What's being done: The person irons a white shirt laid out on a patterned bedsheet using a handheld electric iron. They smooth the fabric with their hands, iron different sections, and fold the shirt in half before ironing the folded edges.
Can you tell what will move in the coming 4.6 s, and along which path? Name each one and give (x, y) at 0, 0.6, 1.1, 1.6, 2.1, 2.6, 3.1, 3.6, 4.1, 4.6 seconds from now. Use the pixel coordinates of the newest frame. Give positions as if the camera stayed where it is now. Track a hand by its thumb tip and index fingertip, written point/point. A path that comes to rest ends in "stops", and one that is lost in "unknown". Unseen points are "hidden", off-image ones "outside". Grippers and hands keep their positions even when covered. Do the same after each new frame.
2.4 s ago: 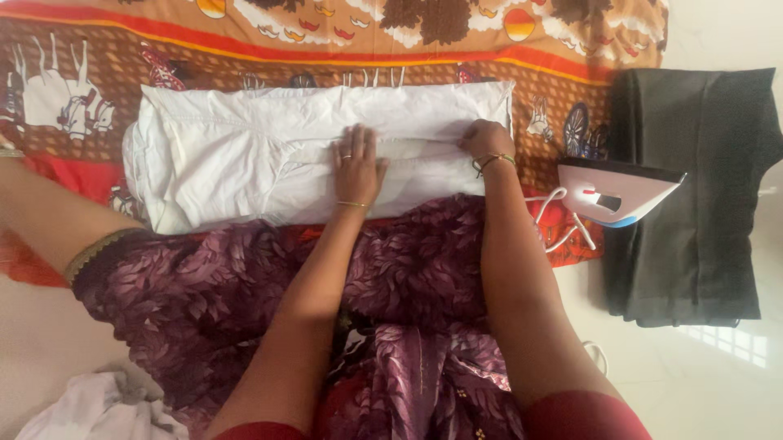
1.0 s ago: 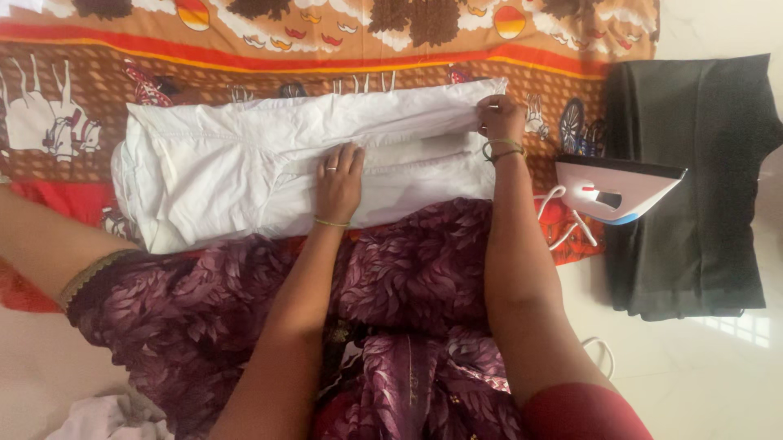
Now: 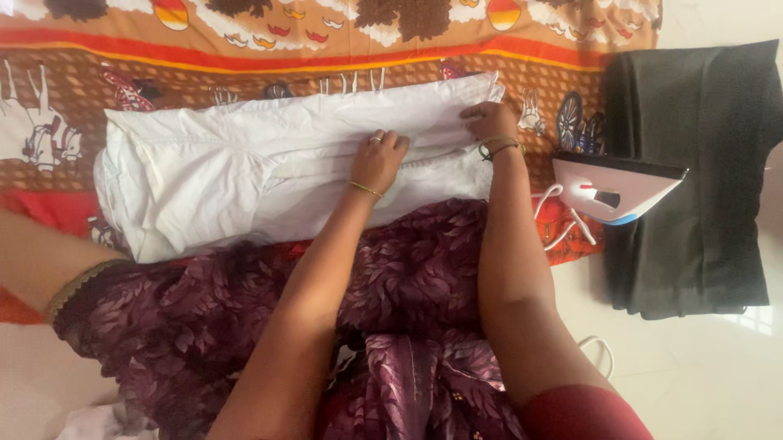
folded white shirt: (300, 167) (302, 169) (302, 170) (298, 163) (301, 161) (301, 161) (301, 161) (301, 161) (308, 158) (312, 153)
left hand: (397, 151)/(401, 145) (445, 198)/(444, 154) (447, 198)/(444, 156) (425, 165)/(431, 145) (323, 120)/(273, 92) (218, 129)/(154, 108) (169, 119)/(108, 93) (208, 172)/(156, 153) (144, 200)/(140, 207) (159, 188)/(154, 194)
right hand: (469, 124)/(465, 113) (483, 86)/(491, 77) (456, 103)/(466, 101) (464, 84)/(464, 83) (463, 88)/(465, 88) (466, 86)/(468, 85) (461, 83)/(464, 84) (463, 81)/(463, 78) (437, 104)/(448, 92) (236, 228)/(229, 199)

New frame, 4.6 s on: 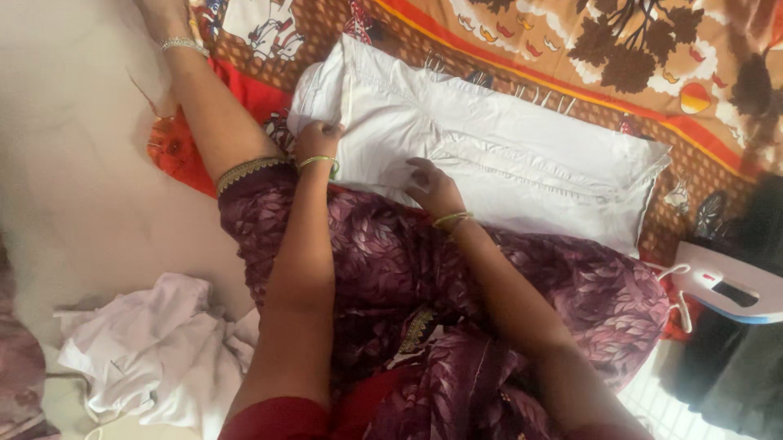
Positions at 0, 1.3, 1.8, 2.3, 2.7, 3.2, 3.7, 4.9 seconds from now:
white and blue electric iron: (734, 285) (734, 285) (734, 285) (734, 285) (734, 285) (734, 285) (734, 285) (781, 170)
left hand: (344, 126)/(331, 129) (392, 138)/(371, 94) (394, 148)/(368, 108) (430, 168)/(403, 116) (427, 180)/(392, 128) (427, 194)/(386, 141) (430, 218)/(398, 164) (370, 193)/(359, 194)
right hand: (407, 188)/(412, 161) (372, 161)/(402, 112) (428, 162)/(440, 152) (461, 136)/(495, 103) (565, 144)/(611, 138) (646, 151)/(691, 156) (675, 203)/(718, 191) (753, 186)/outside

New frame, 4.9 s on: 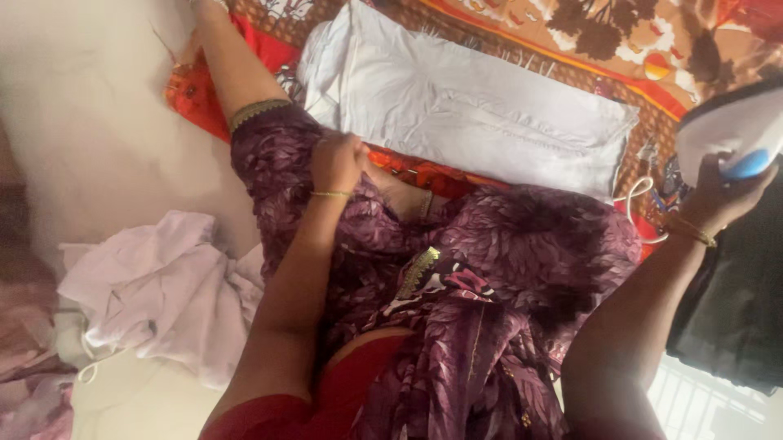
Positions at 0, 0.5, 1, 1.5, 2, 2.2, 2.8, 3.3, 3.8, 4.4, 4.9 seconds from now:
white and blue electric iron: (734, 137) (406, 91) (373, 107) (381, 113) (356, 113) (355, 113) (379, 96) (393, 102) (392, 100) (451, 131) (371, 62)
left hand: (367, 150)/(356, 150) (325, 96)/(314, 81) (324, 87)/(316, 75) (319, 88)/(313, 79) (321, 79)/(317, 71) (316, 85)/(313, 79) (349, 123)/(343, 122) (343, 126)/(340, 125) (343, 124)/(340, 125) (352, 118)/(337, 118) (337, 113)/(335, 115)
right hand: (711, 153)/(761, 140) (405, 96)/(422, 71) (368, 115)/(376, 93) (378, 122)/(383, 102) (357, 124)/(358, 104) (356, 123)/(355, 100) (377, 102)/(389, 82) (388, 110)/(403, 91) (390, 107)/(405, 89) (436, 130)/(460, 114) (367, 67)/(384, 46)

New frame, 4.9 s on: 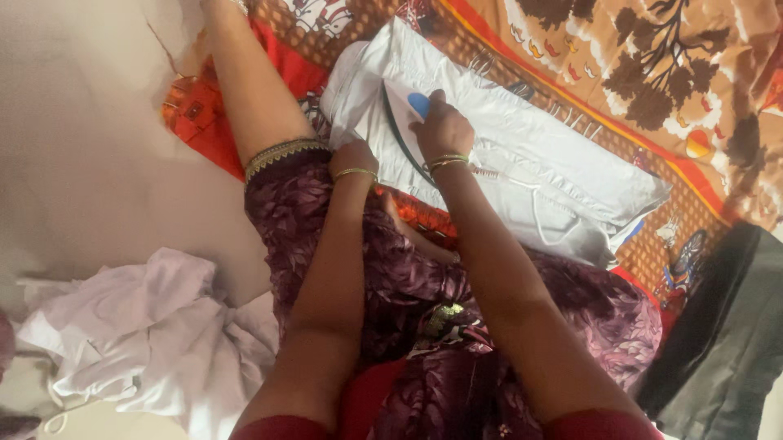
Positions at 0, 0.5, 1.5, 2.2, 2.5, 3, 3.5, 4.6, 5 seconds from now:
white and blue electric iron: (418, 122) (420, 145) (426, 118) (462, 179) (462, 159) (453, 144) (494, 196) (438, 93) (421, 132)
left hand: (366, 157)/(362, 156) (363, 152)/(357, 147) (368, 161)/(362, 158) (370, 157)/(364, 154) (384, 156)/(360, 145) (369, 154)/(360, 147) stops
right hand: (412, 126)/(435, 108) (414, 150)/(436, 130) (427, 120)/(442, 78) (461, 179)/(478, 140) (461, 156)/(484, 116) (454, 145)/(475, 111) (495, 185)/(516, 153) (439, 90)/(463, 48) (418, 125)/(447, 85)

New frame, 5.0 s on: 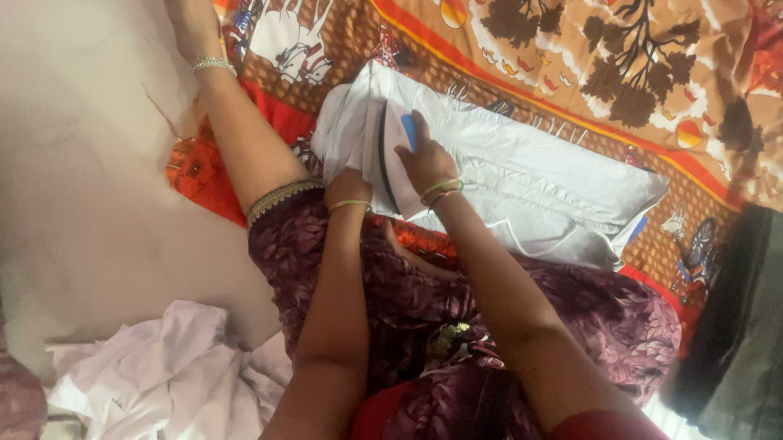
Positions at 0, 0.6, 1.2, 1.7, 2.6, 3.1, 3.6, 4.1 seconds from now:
white and blue electric iron: (403, 155) (392, 102) (381, 110) (389, 117) (420, 95) (439, 124) (448, 135) (473, 108)
left hand: (363, 180)/(354, 179) (356, 183)/(352, 181) (359, 185)/(355, 184) (357, 186)/(354, 184) (373, 193)/(352, 186) (357, 187)/(348, 181) (372, 196)/(351, 184) (362, 196)/(353, 186)
right hand: (399, 149)/(420, 108) (389, 92)/(413, 50) (377, 100)/(401, 64) (386, 108)/(410, 71) (417, 64)/(436, 28) (437, 110)/(458, 73) (447, 118)/(460, 86) (478, 91)/(498, 60)

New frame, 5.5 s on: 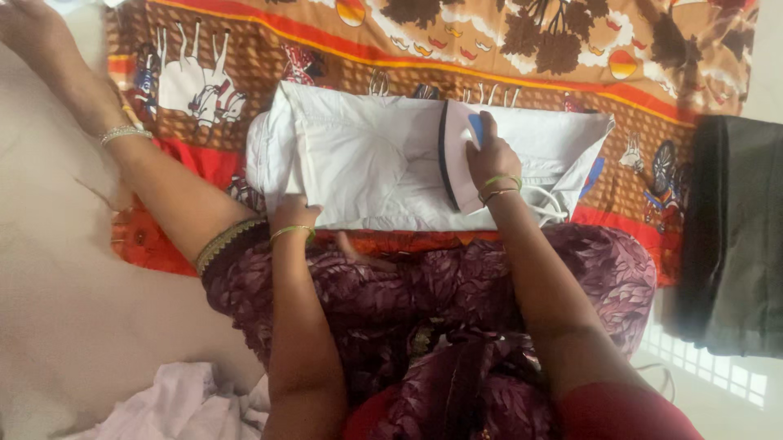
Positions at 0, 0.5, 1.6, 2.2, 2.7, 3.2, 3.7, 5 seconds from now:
white and blue electric iron: (469, 154) (470, 118) (548, 160) (574, 139) (613, 144) (617, 146) (641, 153) hidden
left hand: (322, 207)/(307, 206) (321, 211)/(307, 210) (321, 213)/(304, 216) (321, 212)/(306, 220) (320, 212)/(304, 218) (320, 208)/(305, 220) (320, 207)/(304, 217) (551, 192)/(533, 202)
right hand: (467, 143)/(484, 111) (476, 105)/(495, 77) (552, 147)/(575, 127) (585, 125)/(609, 111) (627, 130)/(650, 120) (630, 135)/(657, 121) (655, 143)/(683, 133) outside

